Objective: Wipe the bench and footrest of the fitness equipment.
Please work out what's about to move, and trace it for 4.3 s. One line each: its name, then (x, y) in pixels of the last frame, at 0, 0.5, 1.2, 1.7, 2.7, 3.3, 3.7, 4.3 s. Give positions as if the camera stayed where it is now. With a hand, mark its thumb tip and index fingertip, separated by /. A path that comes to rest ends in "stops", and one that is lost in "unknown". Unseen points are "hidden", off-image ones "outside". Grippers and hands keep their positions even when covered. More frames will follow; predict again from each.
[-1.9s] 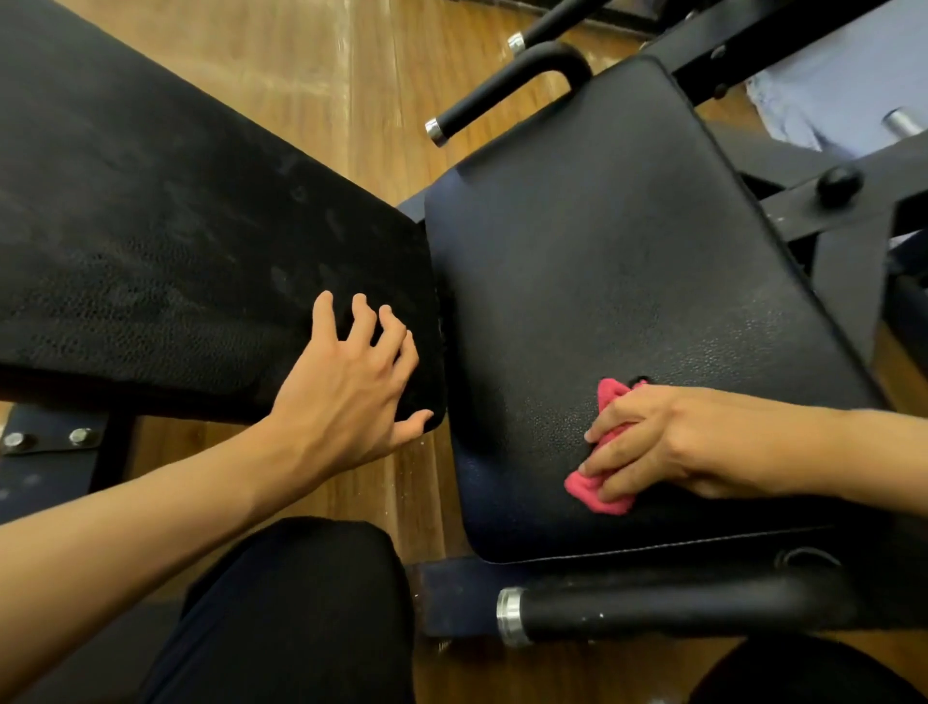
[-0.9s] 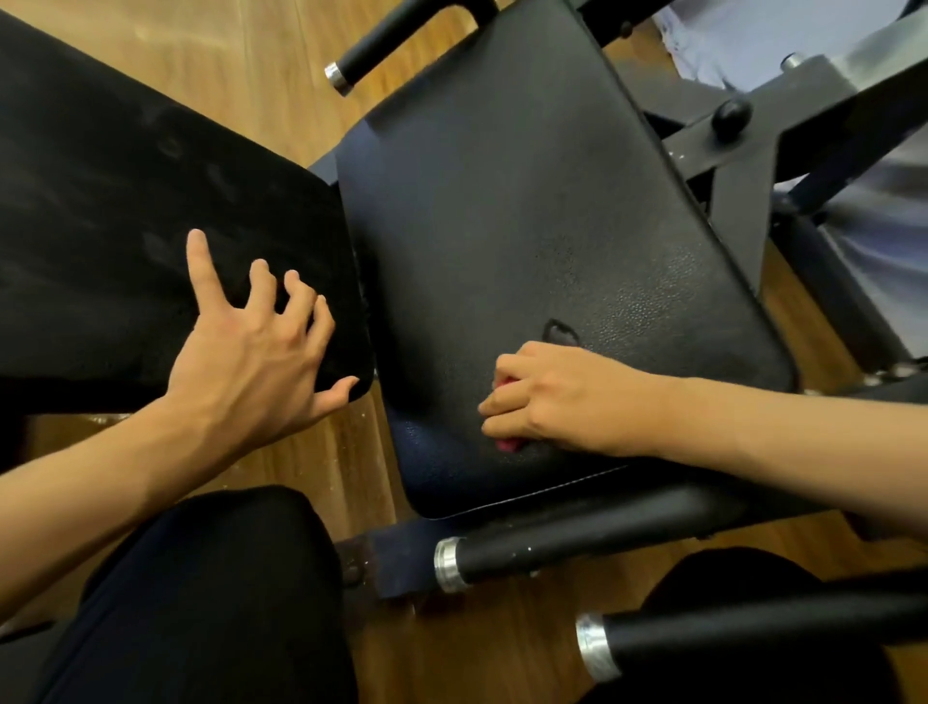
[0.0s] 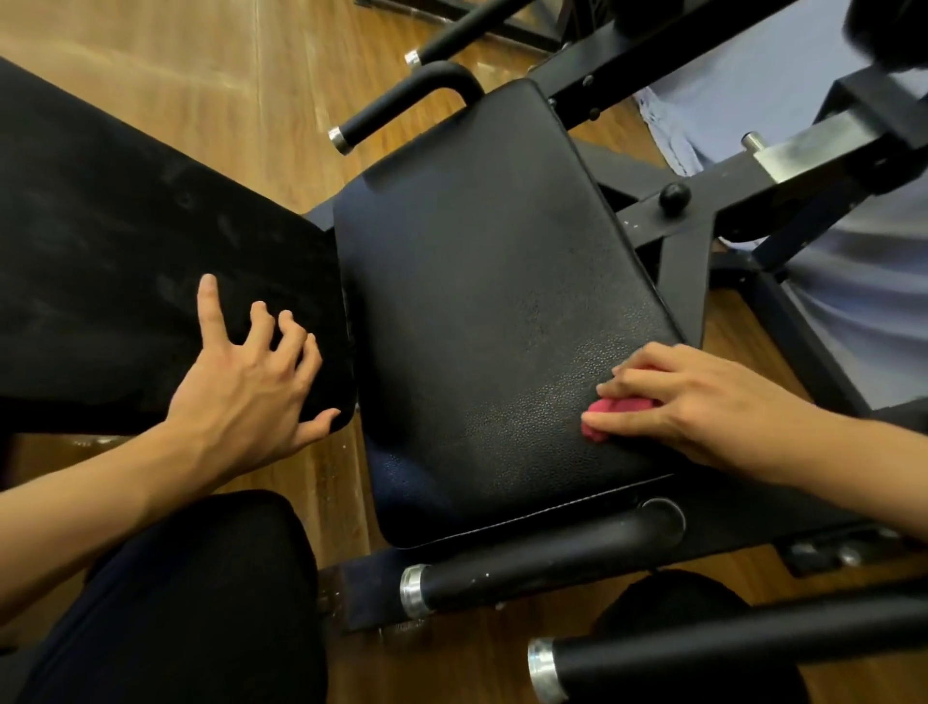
pink and black towel: (618, 412) (594, 295) (674, 271) (699, 335) (692, 331) (677, 282) (633, 233) (659, 249)
left hand: (335, 406)/(284, 337) (386, 391)/(356, 334) (641, 316)/(611, 266) (638, 320)/(603, 269) (635, 319)/(598, 284) (635, 323)/(601, 281) stops
right hand: (628, 425)/(583, 409) (624, 332)/(585, 282) (669, 297)/(670, 243) (694, 347)/(673, 317) (689, 336)/(666, 315) (677, 284)/(657, 265) (640, 231)/(623, 221) (657, 258)/(640, 237)

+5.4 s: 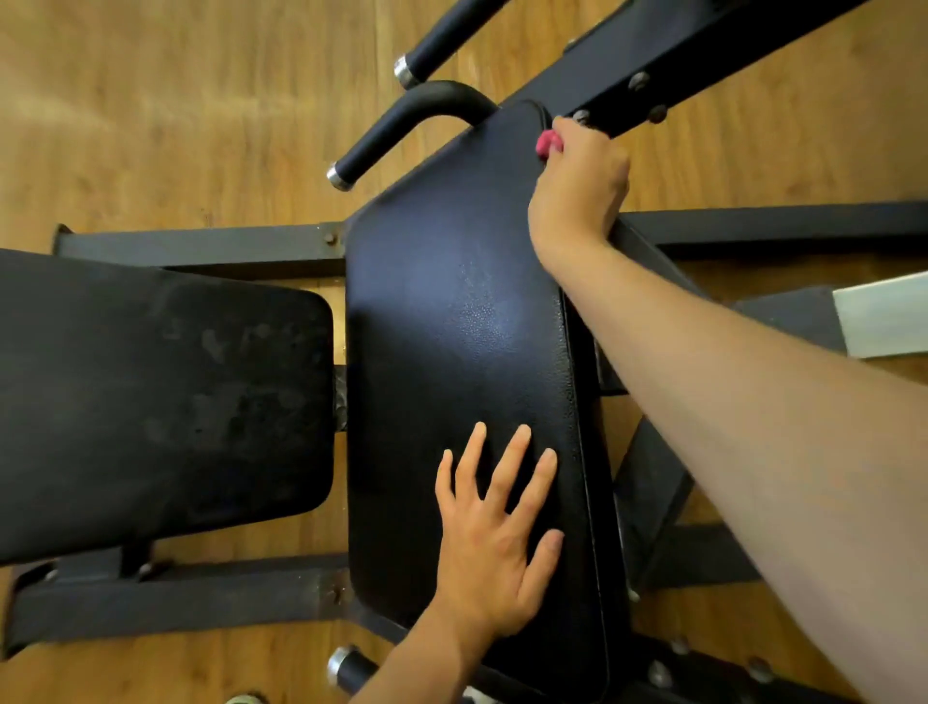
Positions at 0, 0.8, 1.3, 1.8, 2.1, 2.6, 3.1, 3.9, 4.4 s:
pink and black towel: (552, 142) (550, 110) (568, 269) (569, 314) (579, 334) (564, 280) (575, 371) (623, 652) (619, 619)
right hand: (574, 153)/(546, 158) (564, 111)/(540, 112) (575, 282)/(555, 267) (574, 312)/(556, 302) (587, 342)/(576, 322) (575, 286)/(564, 266) (586, 380)/(585, 344) (624, 674)/(627, 596) (625, 635)/(628, 576)

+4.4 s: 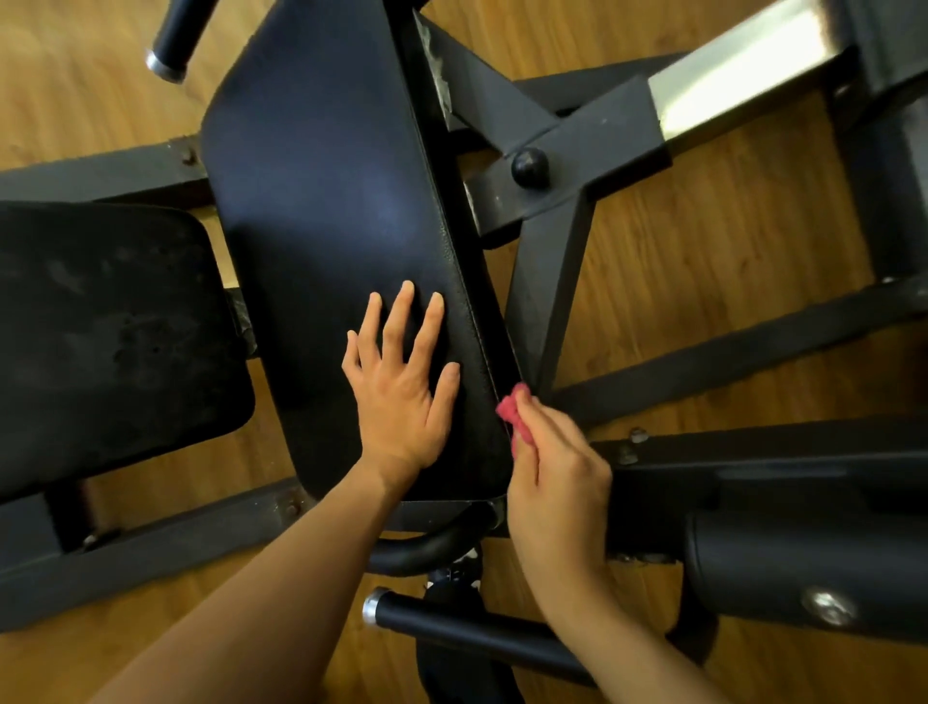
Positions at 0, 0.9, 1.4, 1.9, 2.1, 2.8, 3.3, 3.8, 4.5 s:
pink and black towel: (516, 415) (423, 143) (426, 126) outside outside (454, 212) (479, 309) (505, 405) (426, 405)
left hand: (454, 356)/(430, 294) (452, 355)/(432, 297) (449, 353)/(432, 294) (449, 353)/(433, 292) (448, 351)/(433, 292) (451, 357)/(429, 294) (448, 355)/(426, 293) (450, 356)/(427, 293) (337, 431)/(306, 363)
right hand: (522, 425)/(520, 382) (440, 148)/(417, 130) (437, 130)/(425, 109) outside outside (450, 242)/(442, 195) (473, 363)/(463, 289) (506, 468)/(476, 392) (407, 431)/(416, 406)

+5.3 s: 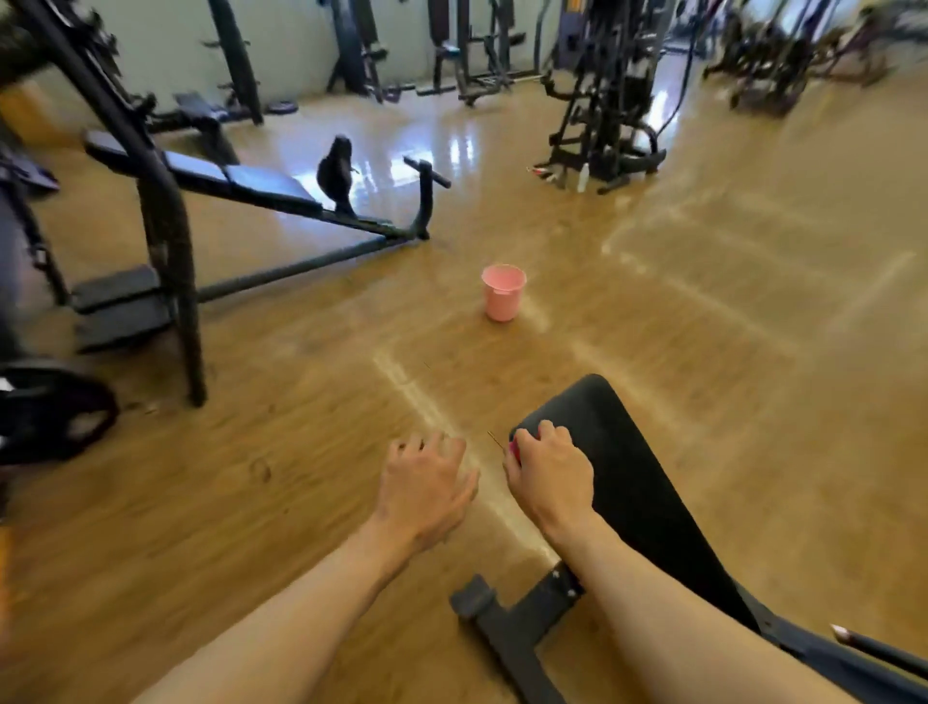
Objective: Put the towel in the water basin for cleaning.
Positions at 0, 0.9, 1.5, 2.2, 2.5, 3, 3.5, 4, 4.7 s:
pink and black towel: (516, 450) (456, 259) (468, 189) (507, 201) (507, 217) (504, 263) (500, 292) (503, 309) (505, 267)
left hand: (472, 473)/(447, 462) (432, 253)/(419, 259) (448, 194)/(445, 196) (496, 196)/(491, 201) (498, 214)/(495, 218) (500, 261)/(497, 258) (500, 286)/(499, 282) (501, 286)/(497, 286) (501, 260)/(506, 265)
right hand: (508, 449)/(520, 457) (457, 262)/(464, 264) (468, 191)/(473, 193) (506, 201)/(511, 202) (506, 215)/(510, 217) (503, 261)/(506, 265) (497, 290)/(497, 294) (500, 307)/(498, 310) (505, 259)/(503, 264)

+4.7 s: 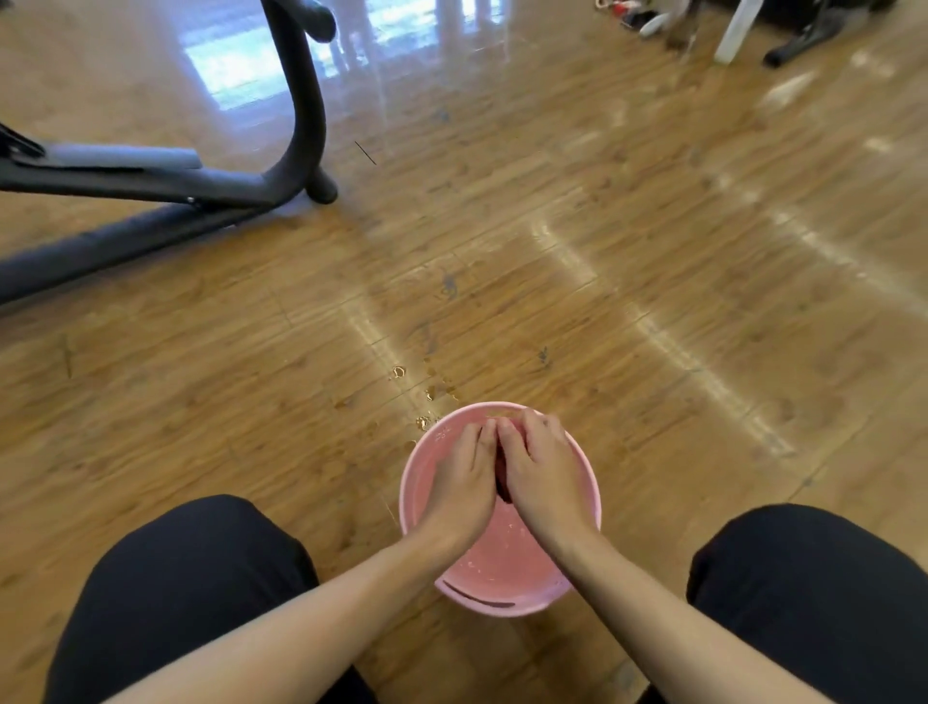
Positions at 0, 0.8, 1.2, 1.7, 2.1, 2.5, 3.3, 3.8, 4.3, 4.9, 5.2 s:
pink and black towel: (502, 467) (508, 499) (485, 495) (517, 454) (503, 462) (508, 453) (507, 483) (517, 459) (520, 462) (508, 466) (518, 475)
left hand: (490, 424)/(510, 442) (497, 483)/(485, 465) (474, 517)/(471, 478) (507, 471)/(528, 419) (517, 445)/(505, 452) (497, 481)/(515, 462) (501, 499)/(506, 494) (527, 481)/(541, 450) (504, 464)/(486, 454) (507, 470)/(480, 462) (511, 480)/(488, 470)
right hand: (505, 423)/(497, 444) (500, 453)/(511, 489) (478, 504)/(480, 495) (537, 442)/(524, 440) (522, 413)/(511, 439) (512, 502)/(513, 428) (543, 495)/(541, 483) (547, 467)/(500, 420) (514, 474)/(546, 488) (501, 471)/(529, 478) (509, 472)/(543, 498)

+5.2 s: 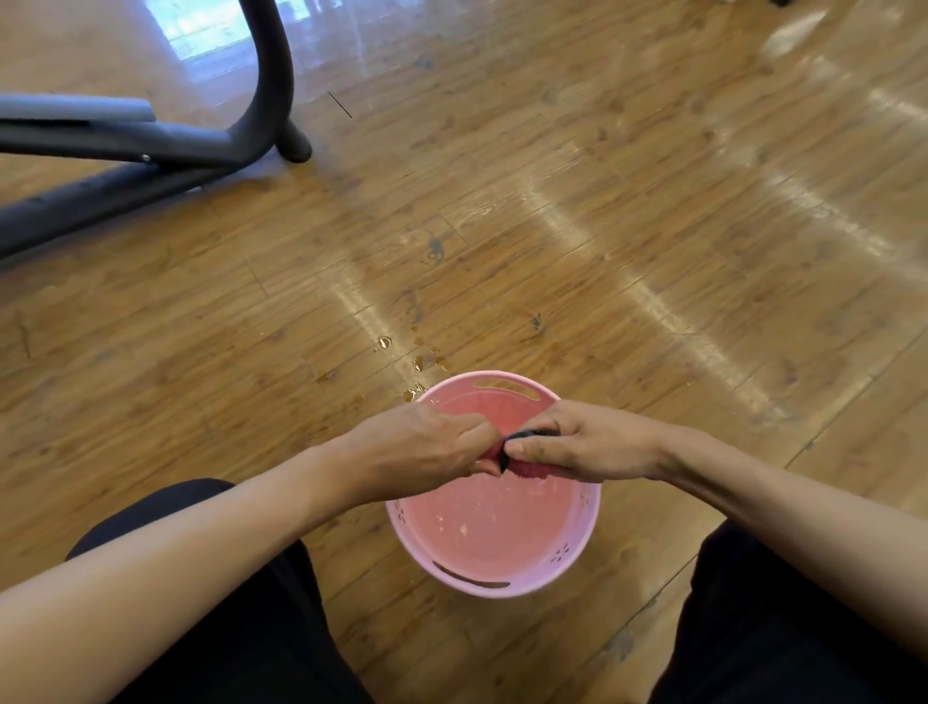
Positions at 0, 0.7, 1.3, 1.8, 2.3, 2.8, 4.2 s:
pink and black towel: (510, 450) (505, 341) (505, 329) (508, 347) (519, 291) (519, 303) (557, 370)
left hand: (503, 455)/(478, 445) (482, 315)/(487, 328) (484, 304)/(516, 322) (483, 342)/(499, 285) (383, 256)/(378, 196) (423, 317)/(441, 283) (500, 359)/(511, 344)
right hand: (501, 447)/(539, 473) (536, 332)/(533, 284) (498, 321)/(517, 307) (533, 293)/(530, 290) (642, 299)/(628, 285) (572, 279)/(567, 219) (568, 330)/(578, 333)

